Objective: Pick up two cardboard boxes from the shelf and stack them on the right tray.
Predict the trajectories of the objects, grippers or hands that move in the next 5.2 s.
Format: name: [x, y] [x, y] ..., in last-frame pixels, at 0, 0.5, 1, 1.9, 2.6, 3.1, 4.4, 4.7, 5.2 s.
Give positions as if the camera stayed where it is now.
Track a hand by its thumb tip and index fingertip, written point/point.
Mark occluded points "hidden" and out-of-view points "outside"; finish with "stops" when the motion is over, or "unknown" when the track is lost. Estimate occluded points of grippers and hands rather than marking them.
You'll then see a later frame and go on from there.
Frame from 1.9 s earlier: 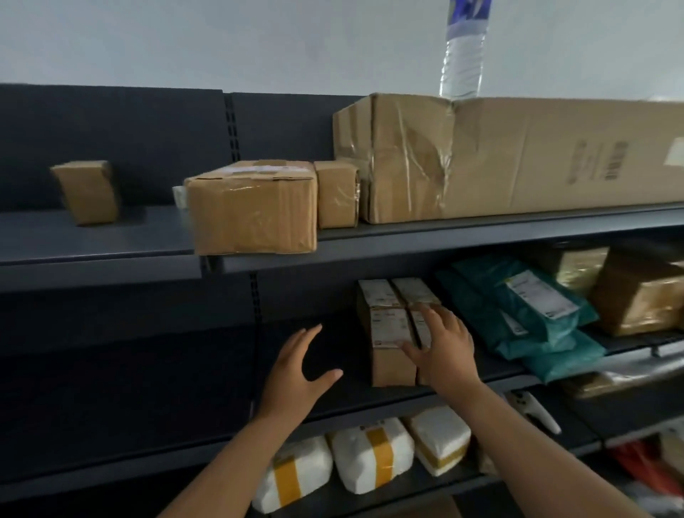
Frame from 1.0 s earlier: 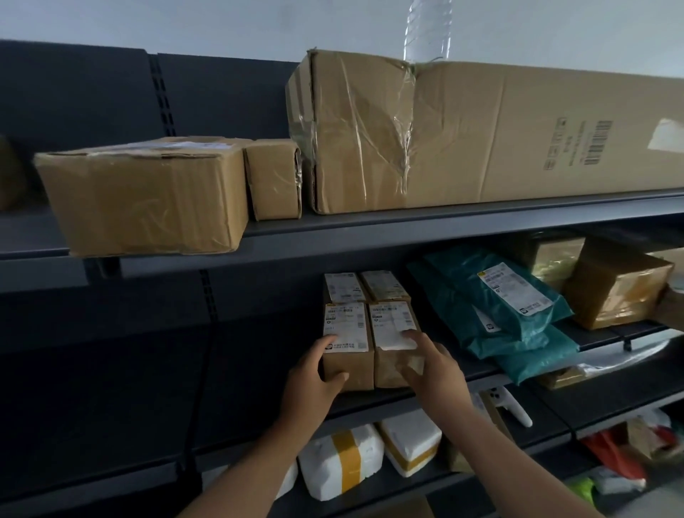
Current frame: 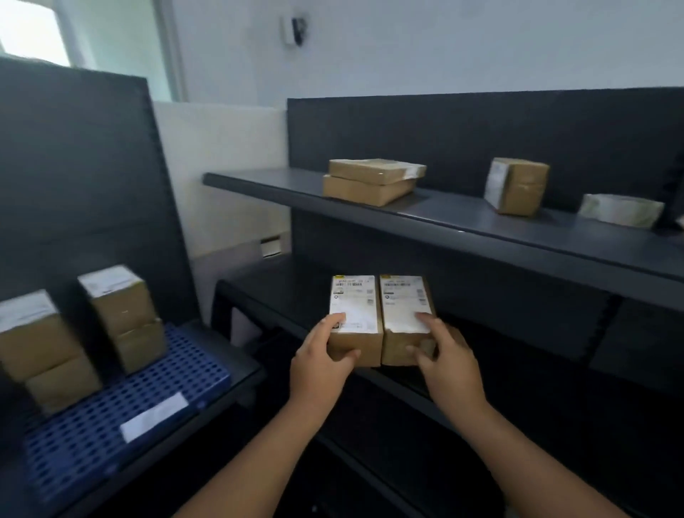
small brown box with white label: [355, 320] [133, 343] [92, 387] [81, 397] [87, 408] stops
small brown box with white label: [407, 319] [195, 325] [153, 356] [161, 355] [162, 369] stops
left hand: [357, 353]/[343, 315] [155, 377]/[131, 343] [115, 418]/[78, 394] [105, 430]/[61, 409] [140, 383]/[111, 355] [283, 350]/[269, 311] outside outside outside
right hand: [410, 349]/[417, 315] [213, 353]/[210, 320] [172, 382]/[164, 353] [181, 381]/[176, 349] [194, 365]/[205, 316] [322, 344]/[348, 300] outside outside outside

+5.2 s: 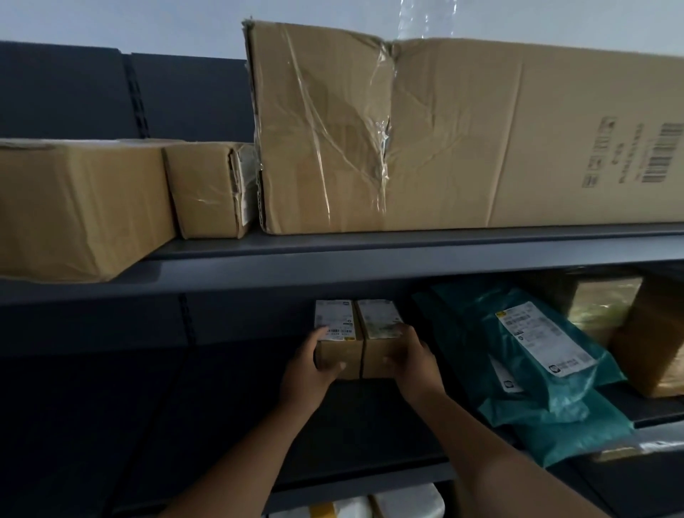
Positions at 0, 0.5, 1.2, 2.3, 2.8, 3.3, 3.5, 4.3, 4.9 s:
small brown box with barcode label: [338, 337] [237, 349] outside hidden hidden hidden hidden hidden hidden
small brown box with yellow-stained label: [382, 337] [294, 343] outside hidden hidden hidden hidden hidden hidden
left hand: [343, 365]/[329, 326] [242, 379]/[226, 344] outside unknown
right hand: [389, 362]/[394, 327] [300, 373]/[304, 334] outside unknown

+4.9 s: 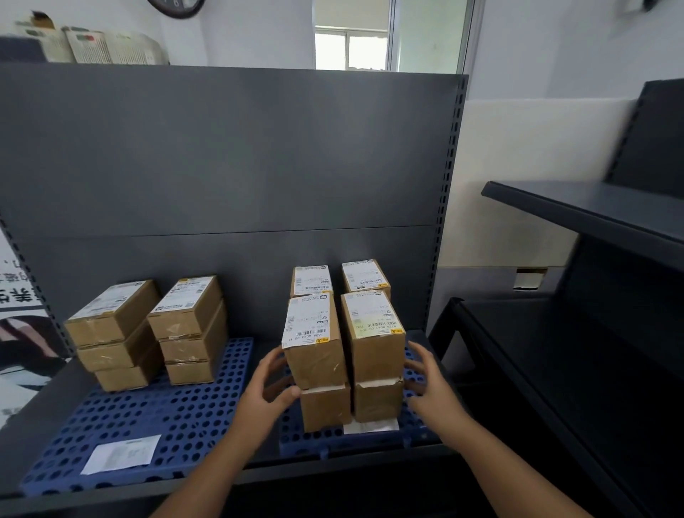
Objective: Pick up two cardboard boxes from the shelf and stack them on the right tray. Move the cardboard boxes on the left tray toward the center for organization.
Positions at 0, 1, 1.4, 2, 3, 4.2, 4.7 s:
flat taped brown box: [191, 345] [191, 345] [191, 345] [191, 345] [191, 345] [177, 349] [174, 349]
flat taped brown box: [195, 370] [195, 370] [195, 370] [195, 370] [195, 370] [181, 372] [178, 372]
left hand: [301, 385]/[285, 346] [305, 340]/[305, 325] [302, 341]/[303, 327] [278, 372]/[272, 340] [111, 457]/[80, 401] [115, 355]/[91, 319] [116, 357]/[90, 320]
right hand: [402, 400]/[406, 345] [388, 340]/[379, 340] [388, 336]/[381, 333] [436, 342]/[430, 325] [229, 430]/[232, 368] [180, 359]/[197, 315] [175, 360]/[192, 315]

